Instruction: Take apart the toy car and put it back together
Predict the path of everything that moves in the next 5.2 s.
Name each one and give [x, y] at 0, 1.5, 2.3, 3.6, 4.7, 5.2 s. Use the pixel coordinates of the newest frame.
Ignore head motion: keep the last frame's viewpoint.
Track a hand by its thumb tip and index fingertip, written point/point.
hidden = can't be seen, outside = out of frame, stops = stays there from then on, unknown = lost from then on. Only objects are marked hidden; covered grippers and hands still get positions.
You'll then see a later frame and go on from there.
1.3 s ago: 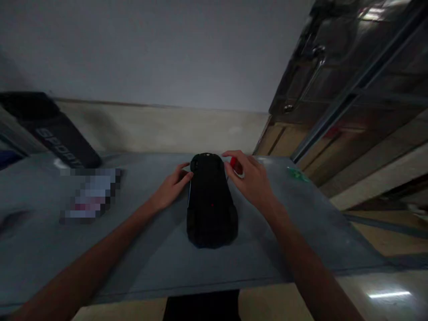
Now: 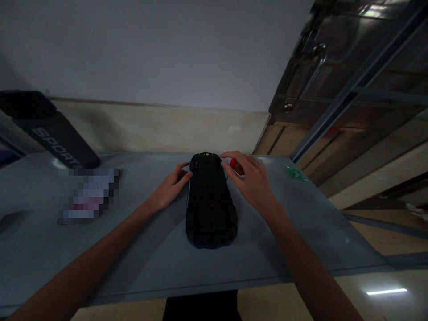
red-handled screwdriver: [233, 165] [234, 166] [234, 165] [198, 161] [190, 169] [190, 169]
left hand: [192, 172]/[192, 164] [192, 172]/[192, 164] [192, 172]/[192, 164] [193, 174]/[195, 168] [192, 174]/[193, 175] [192, 174]/[194, 176]
right hand: [224, 163]/[218, 159] [225, 163]/[217, 158] [226, 164]/[220, 160] [188, 164]/[189, 165] [184, 170]/[182, 173] [184, 172]/[181, 172]

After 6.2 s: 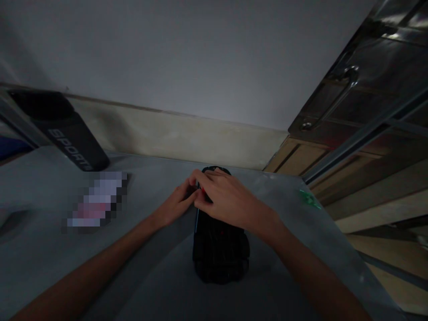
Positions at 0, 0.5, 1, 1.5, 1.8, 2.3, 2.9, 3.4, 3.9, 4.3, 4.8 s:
red-handled screwdriver: [203, 192] [201, 188] [201, 189] [201, 190] [202, 190] [202, 189] [204, 187] [226, 186] [243, 200] [244, 206] [244, 206]
black toy car chassis: [220, 230] [220, 229] [219, 230] [219, 230] [219, 229] [220, 228] [220, 228] [220, 219] [221, 216] stops
left hand: [200, 190]/[201, 190] [201, 190]/[200, 191] [200, 194]/[204, 188] [198, 193]/[203, 187] [199, 192]/[202, 189] [200, 191]/[203, 190] [201, 190]/[203, 186] [203, 189]/[203, 178] [203, 188]/[204, 176] [202, 187]/[208, 179] [203, 187]/[203, 174]
right hand: [197, 191]/[190, 191] [197, 189]/[192, 189] [193, 190]/[186, 187] [195, 190]/[188, 188] [195, 190]/[189, 187] [194, 189]/[189, 187] [194, 185]/[192, 186] [223, 175]/[212, 174] [240, 195]/[238, 193] [239, 178]/[233, 178] [221, 163]/[215, 164]

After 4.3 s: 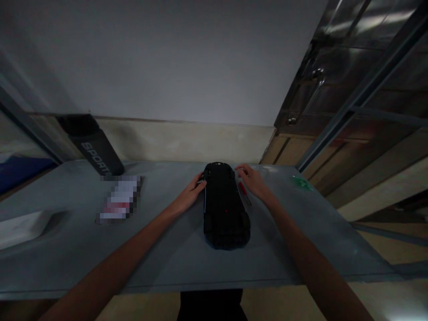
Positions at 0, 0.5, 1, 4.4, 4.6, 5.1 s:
black toy car chassis: [225, 205] [224, 204] [224, 204] [254, 197] stops
left hand: [206, 181]/[211, 175] [207, 178]/[206, 170] [210, 188]/[207, 170] [206, 182]/[205, 168] stops
right hand: [237, 171]/[232, 172] [220, 158]/[216, 161] unknown

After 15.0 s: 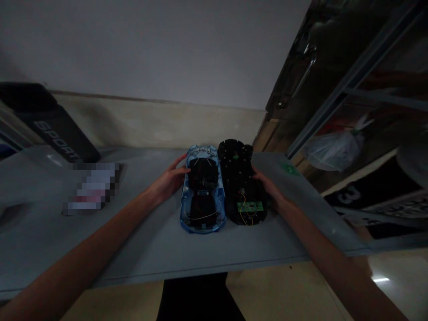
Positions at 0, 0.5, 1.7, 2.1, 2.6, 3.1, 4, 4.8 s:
black toy car chassis: [242, 182] [242, 182] [242, 182] [241, 182] [242, 182] [242, 182] [242, 182] [257, 177]
right hand: [248, 177]/[239, 168] [248, 178]/[238, 167] [248, 177]/[240, 169] [247, 177]/[240, 168] [247, 177]/[240, 167] [248, 177]/[241, 167] [248, 177]/[242, 167] [259, 172]/[260, 176]

